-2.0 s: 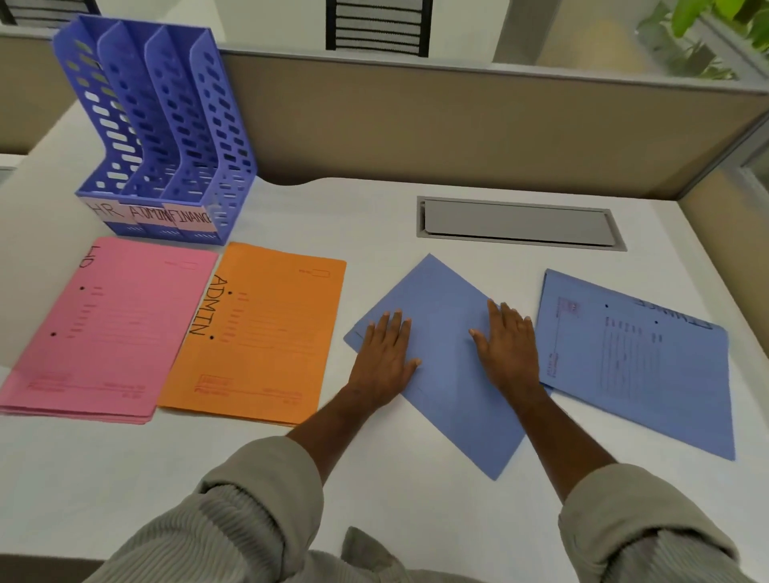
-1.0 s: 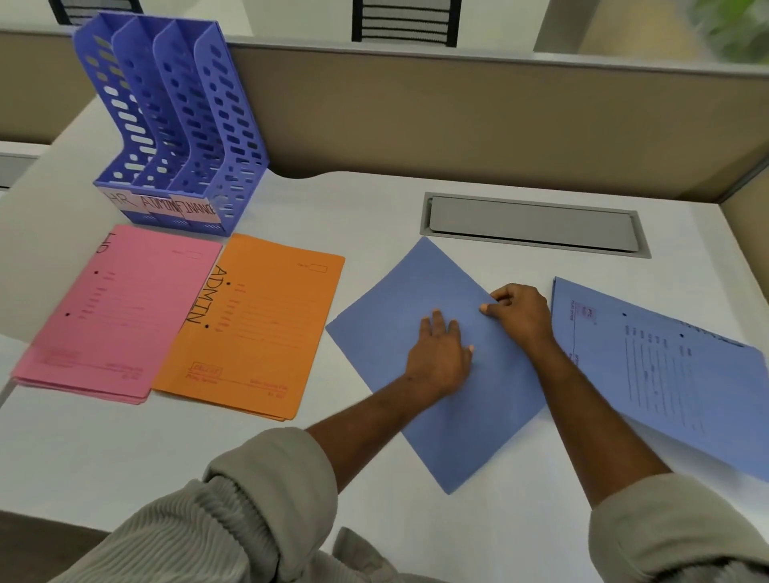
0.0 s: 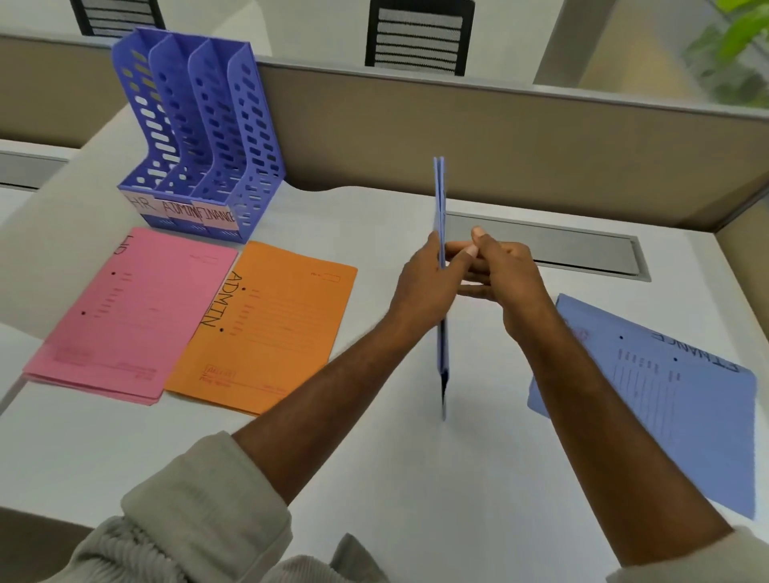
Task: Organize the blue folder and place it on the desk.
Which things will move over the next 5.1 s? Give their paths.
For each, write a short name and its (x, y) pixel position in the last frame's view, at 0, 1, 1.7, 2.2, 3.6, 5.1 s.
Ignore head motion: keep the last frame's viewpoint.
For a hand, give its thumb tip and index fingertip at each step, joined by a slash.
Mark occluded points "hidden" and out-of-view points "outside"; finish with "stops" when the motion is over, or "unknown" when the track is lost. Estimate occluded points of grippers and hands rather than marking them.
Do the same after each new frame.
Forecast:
blue FINANCE folder: (441, 282) (395, 328) (423, 364) (421, 363) (363, 409) (363, 409)
blue FINANCE folder: (651, 394) (651, 394) (651, 394) (651, 394) (651, 394) (634, 397)
left hand: (470, 246)/(456, 238) (345, 293)/(349, 272) (358, 347)/(357, 345) (368, 339)/(355, 344) (456, 339)/(451, 295) (636, 343)/(632, 312)
right hand: (478, 229)/(449, 244) (478, 344)/(481, 337) (490, 366)/(491, 359) (478, 366)/(481, 363) (527, 354)/(555, 319) (670, 423)/(704, 403)

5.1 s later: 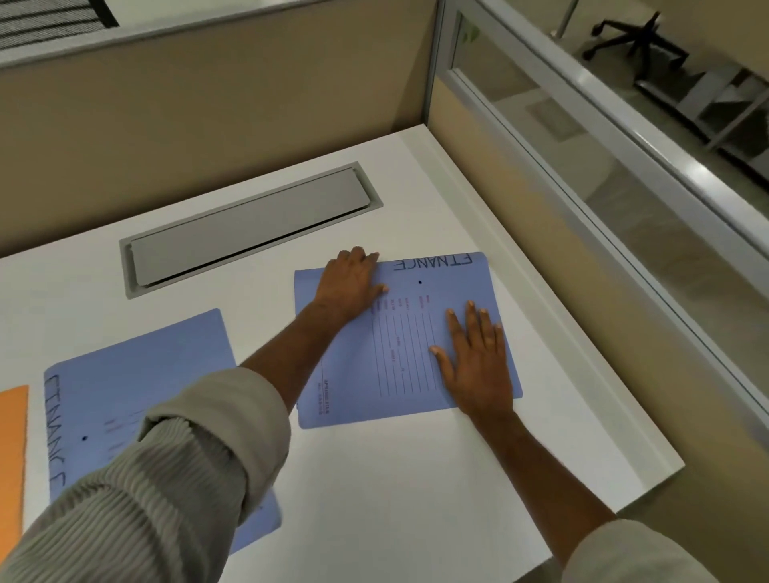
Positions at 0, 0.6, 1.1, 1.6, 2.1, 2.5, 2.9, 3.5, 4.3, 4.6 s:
blue FINANCE folder: (404, 339) (384, 356) (333, 336) (257, 345) (181, 406) (153, 446) (148, 456) (137, 468) (123, 470) (123, 470)
left hand: (384, 284)/(371, 251) (346, 289)/(335, 275) (258, 310)/(243, 307) (169, 346)/(164, 342) (91, 425)/(86, 441) (73, 476)/(49, 495) (65, 493)/(38, 508) (55, 491)/(35, 502) outside outside
right hand: (437, 348)/(456, 310) (428, 350)/(449, 308) (394, 333)/(439, 303) (319, 338)/(320, 321) (248, 371)/(254, 352) (220, 398)/(229, 376) (216, 404)/(237, 375) (206, 422)/(226, 387) (30, 433)/(75, 364) outside/(25, 393)

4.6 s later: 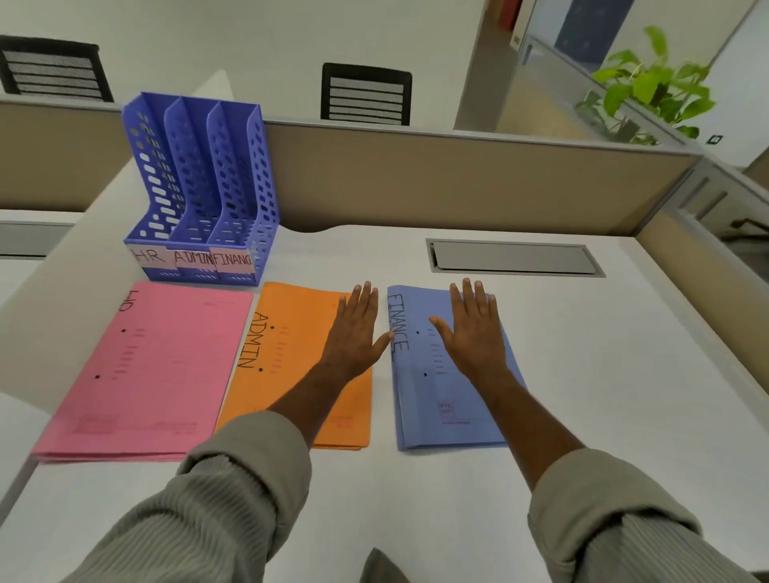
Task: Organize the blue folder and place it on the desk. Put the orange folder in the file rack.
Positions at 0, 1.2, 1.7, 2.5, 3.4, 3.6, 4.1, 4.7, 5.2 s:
orange ADMIN folder: (300, 361) (300, 361) (300, 361) (300, 361) (304, 355) (295, 351) (273, 334) (237, 292) (146, 261)
left hand: (391, 331)/(372, 291) (249, 385)/(231, 341) (259, 358)/(247, 321) (263, 355)/(244, 325) (250, 336)/(254, 320) (236, 332)/(242, 317) (201, 321)/(209, 308) (162, 296)/(166, 283) (110, 307)/(105, 281)
right hand: (434, 318)/(458, 285) (296, 364)/(323, 326) (311, 352)/(340, 324) (317, 361)/(340, 333) (333, 334)/(359, 315) (343, 318)/(364, 309) (319, 322)/(325, 319) (284, 270)/(304, 256) (122, 174)/(101, 151)

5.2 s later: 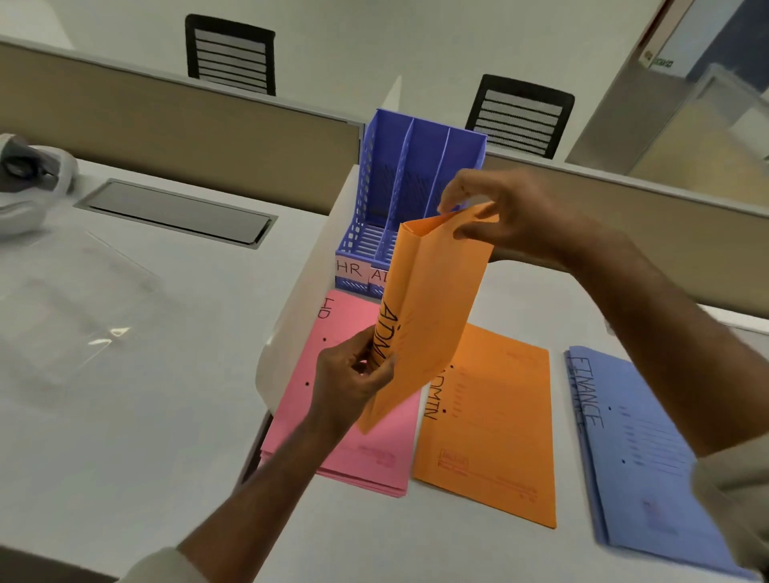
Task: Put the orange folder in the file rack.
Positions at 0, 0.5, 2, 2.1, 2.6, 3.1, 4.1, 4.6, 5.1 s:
orange ADMIN folder: (427, 310) (403, 271) (434, 137) (430, 139) (414, 171) (407, 202) (408, 192) stops
left hand: (399, 354)/(393, 326) (394, 344)/(371, 297) (413, 245)/(394, 206) (411, 244)/(392, 206) (407, 255)/(389, 226) (403, 260)/(384, 234) (397, 298)/(381, 255) (430, 352)/(421, 308) (445, 393)/(440, 352)
right hand: (455, 233)/(446, 210) (426, 210)/(424, 194) (437, 62)/(433, 65) (431, 67)/(428, 71) (413, 109)/(409, 104) (419, 154)/(409, 148) (442, 254)/(458, 211) (470, 340)/(488, 310) (500, 407)/(522, 381)

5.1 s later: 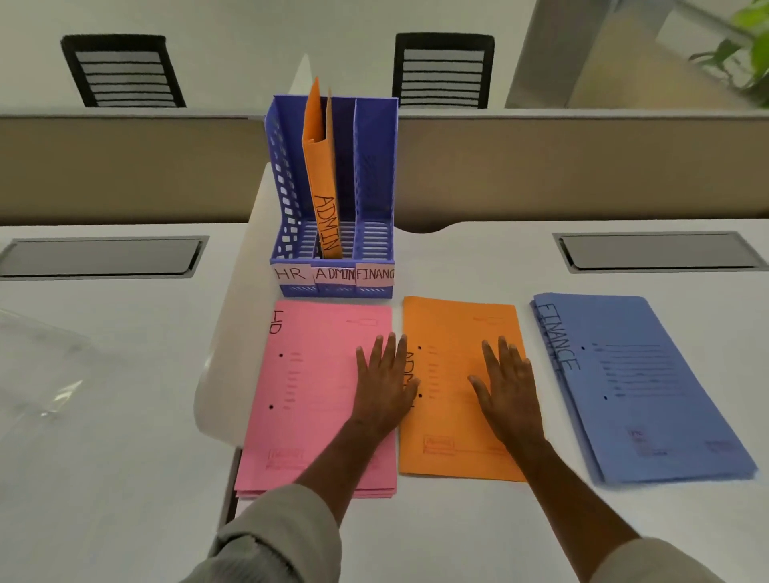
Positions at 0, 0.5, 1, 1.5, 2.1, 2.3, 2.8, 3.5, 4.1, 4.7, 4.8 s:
orange ADMIN folder: (464, 385) (464, 385) (464, 379) (461, 368) (453, 358) (458, 355) (431, 326) (408, 297) (399, 258) (346, 119) (343, 114)
left hand: (416, 377)/(401, 337) (419, 382)/(395, 348) (425, 354)/(414, 345) (411, 345)/(408, 333) (403, 337)/(399, 334) (405, 336)/(406, 333) (372, 331)/(371, 312) (352, 334)/(345, 304) (381, 341)/(343, 292) (340, 224)/(295, 180) (342, 215)/(297, 169)
right hand: (473, 376)/(489, 344) (490, 390)/(505, 360) (492, 389)/(509, 359) (511, 361)/(526, 340) (509, 352)/(511, 350) (509, 355)/(514, 348) (531, 293)/(540, 260) (446, 220)/(406, 166) (389, 161)/(373, 163) (313, 27)/(294, 28) (304, 19)/(286, 20)

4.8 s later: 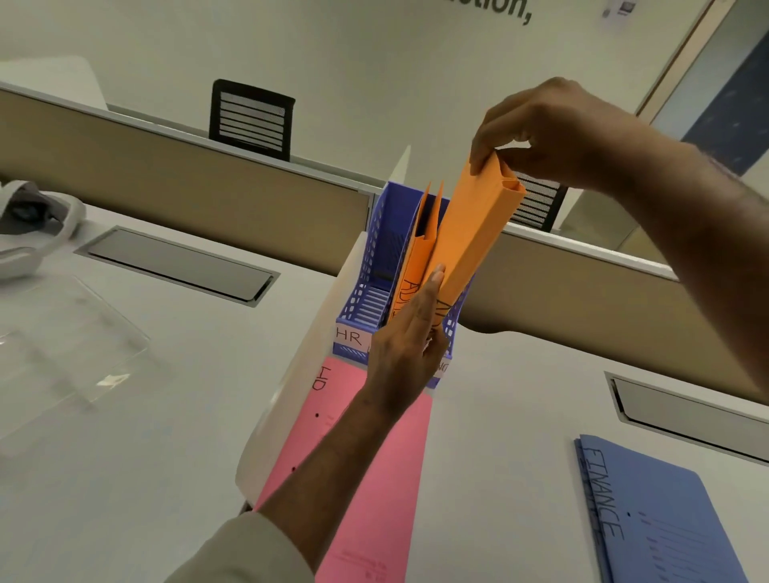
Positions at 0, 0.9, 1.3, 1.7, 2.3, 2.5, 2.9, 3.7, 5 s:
orange ADMIN folder: (472, 234) (435, 242) (424, 268) (417, 271) (423, 280) (428, 283) (433, 276) (427, 261) (429, 277)
left hand: (446, 319)/(426, 273) (424, 298)/(407, 256) (426, 310)/(405, 271) (421, 320)/(400, 284) (424, 336)/(399, 293) (433, 339)/(408, 290) (443, 322)/(425, 273) (431, 298)/(416, 266) (397, 413)/(387, 371)
right hand: (485, 170)/(467, 165) (448, 181)/(441, 176) (435, 225)/(429, 216) (424, 245)/(413, 216) (446, 278)/(441, 212) (447, 291)/(441, 231) (445, 280)/(426, 233) (437, 237)/(432, 226) (434, 400)/(447, 353)

